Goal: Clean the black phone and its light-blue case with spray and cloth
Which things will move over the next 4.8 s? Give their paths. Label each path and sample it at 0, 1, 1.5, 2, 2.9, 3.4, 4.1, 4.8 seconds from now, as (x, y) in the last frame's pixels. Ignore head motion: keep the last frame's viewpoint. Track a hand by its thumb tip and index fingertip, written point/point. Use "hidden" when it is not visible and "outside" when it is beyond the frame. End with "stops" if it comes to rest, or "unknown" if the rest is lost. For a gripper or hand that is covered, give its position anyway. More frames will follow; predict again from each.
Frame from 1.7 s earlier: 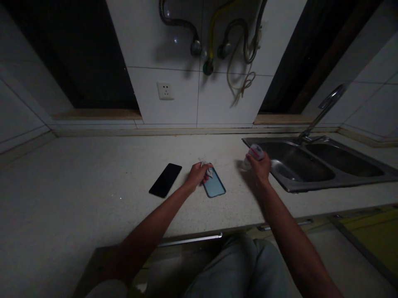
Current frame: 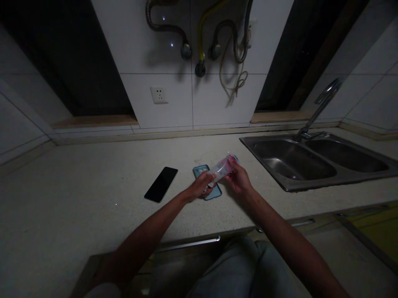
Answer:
translucent cleaner bottle with pink label: (223, 168) (241, 161) (232, 167) (235, 165) (232, 167) (229, 165) (252, 156) (252, 161)
small white cloth: (207, 189) (215, 178) (214, 182) (211, 179) (211, 186) (206, 190) (201, 169) (204, 167)
left hand: (216, 174)/(214, 179) (211, 174)/(213, 171) (210, 170)/(217, 170) (210, 170)/(213, 169) (217, 176)/(218, 173) (216, 176)/(218, 177) (201, 176)/(199, 160) (209, 164)/(207, 169)
right hand: (228, 160)/(227, 160) (235, 161)/(239, 155) (226, 169)/(227, 162) (229, 165)/(231, 159) (221, 171)/(228, 161) (220, 167)/(224, 159) (242, 158)/(249, 154) (210, 172)/(208, 162)

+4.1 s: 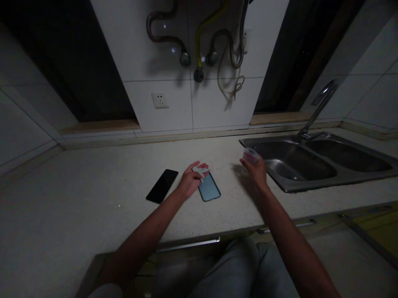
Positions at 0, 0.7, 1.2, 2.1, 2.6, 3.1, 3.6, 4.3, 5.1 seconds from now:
small white cloth: (201, 171) (203, 169) (206, 170) (205, 170) (204, 170) (204, 169) (203, 172) (201, 173) (201, 185)
left hand: (201, 178)/(199, 162) (208, 166)/(207, 171) (202, 179)/(194, 177) (199, 169)/(206, 172) (198, 165)/(215, 172) (198, 165)/(214, 168) (197, 164)/(211, 164) (196, 162)/(210, 163) (191, 159)/(206, 164)
right hand: (241, 160)/(248, 155) (209, 174)/(207, 164) (210, 167)/(210, 174) (208, 169)/(208, 168) (203, 175)/(198, 169) (204, 174)/(202, 168) (206, 177)/(201, 176) (205, 177)/(199, 173) (205, 186)/(199, 187)

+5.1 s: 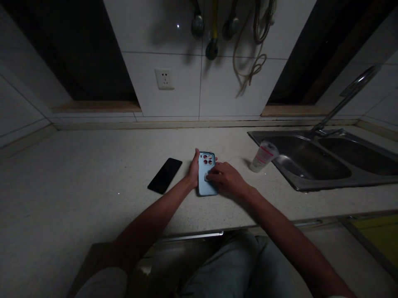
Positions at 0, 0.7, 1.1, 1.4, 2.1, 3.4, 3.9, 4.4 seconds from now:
small white cloth: (208, 177) (208, 180) (201, 189) (204, 187) (216, 160) (220, 168) (217, 165) (231, 161)
light-blue phone case: (208, 174) (207, 173) (207, 172) (206, 171) (215, 181) (215, 188) (218, 190) (212, 180)
left hand: (198, 148)/(214, 155) (197, 148)/(211, 153) (197, 148)/(212, 152) (197, 147)/(211, 150) (209, 154)/(220, 163) (211, 157)/(226, 170) (212, 158)/(226, 170) (202, 155)/(219, 159)
right hand: (211, 178)/(205, 179) (213, 185)/(210, 186) (205, 196)/(201, 198) (209, 194)/(205, 197) (220, 164)/(216, 162) (226, 167)/(223, 167) (218, 169)/(214, 167) (236, 160)/(236, 160)

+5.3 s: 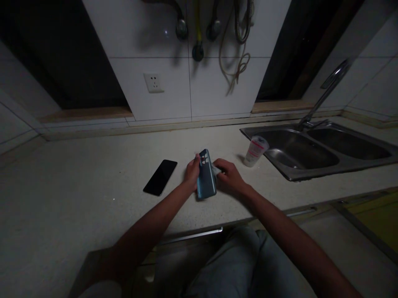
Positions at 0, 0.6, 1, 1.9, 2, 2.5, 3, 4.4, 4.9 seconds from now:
small white cloth: (216, 171) (210, 178) (213, 167) (206, 164) (201, 164) (203, 177) (215, 163) (217, 168) (217, 168)
light-blue phone case: (205, 175) (205, 176) (199, 171) (212, 185) (212, 180) (206, 172) (211, 175) (211, 176) (212, 179)
left hand: (202, 153)/(204, 162) (210, 163)/(208, 163) (198, 153)/(213, 157) (206, 161)/(215, 162) (200, 156)/(213, 158) (196, 152)/(211, 155) (204, 155)/(213, 157) (206, 155)/(216, 161) unknown
right hand: (215, 171)/(213, 172) (208, 174)/(209, 174) (216, 162)/(218, 163) (211, 173)/(201, 163) (210, 177)/(199, 169) (209, 185)/(200, 184) (218, 164)/(213, 161) (217, 169)/(214, 168) (217, 168)/(216, 170)

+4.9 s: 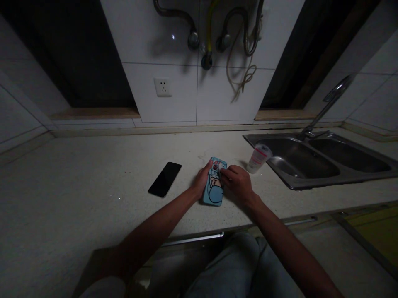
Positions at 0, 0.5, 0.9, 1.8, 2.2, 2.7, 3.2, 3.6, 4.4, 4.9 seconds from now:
light-blue phone case: (216, 184) (217, 187) (215, 186) (218, 188) (219, 189) (216, 186) (216, 186) (213, 179) (205, 173) (214, 180)
right hand: (222, 173)/(220, 174) (227, 172)/(221, 169) (227, 175)/(219, 171) (224, 173)/(218, 170) (229, 168)/(223, 165) (221, 176)/(216, 174) (226, 182)/(218, 181) (217, 180)/(210, 177) (227, 176)/(227, 178) (228, 170)/(226, 165)

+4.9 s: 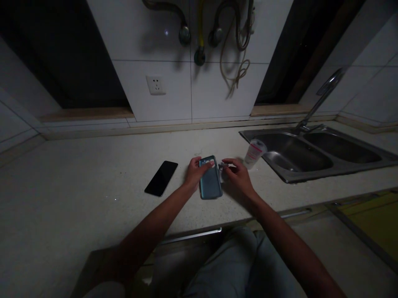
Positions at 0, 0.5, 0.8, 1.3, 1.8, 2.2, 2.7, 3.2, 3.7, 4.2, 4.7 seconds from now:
small white cloth: (223, 167) (223, 169) (223, 169) (224, 170) (223, 167) (232, 166) (225, 157) (195, 152) (196, 152) (199, 153) (192, 165)
light-blue phone case: (210, 177) (217, 182) stops
black phone: (161, 178) (161, 178) (161, 178) (169, 180) (180, 176) (197, 168) (206, 173) (199, 168) (197, 167) (200, 168) (194, 163)
left hand: (213, 162)/(203, 158) (209, 170)/(208, 163) (180, 171)/(168, 160) (177, 177)/(164, 175) (191, 173)/(178, 162) (197, 157)/(200, 160) (197, 155)/(211, 158) (191, 152)/(205, 153) (191, 152)/(206, 152) (192, 151)/(206, 152) (184, 150)/(199, 152)
right hand: (224, 167)/(222, 162) (227, 169)/(222, 166) (229, 168)/(224, 165) (229, 168)/(225, 166) (231, 166)/(226, 163) (232, 162)/(230, 157) (225, 154)/(226, 151) (203, 158)/(193, 151) (198, 166)/(190, 159) (198, 167)/(191, 156) (194, 178)/(186, 171)

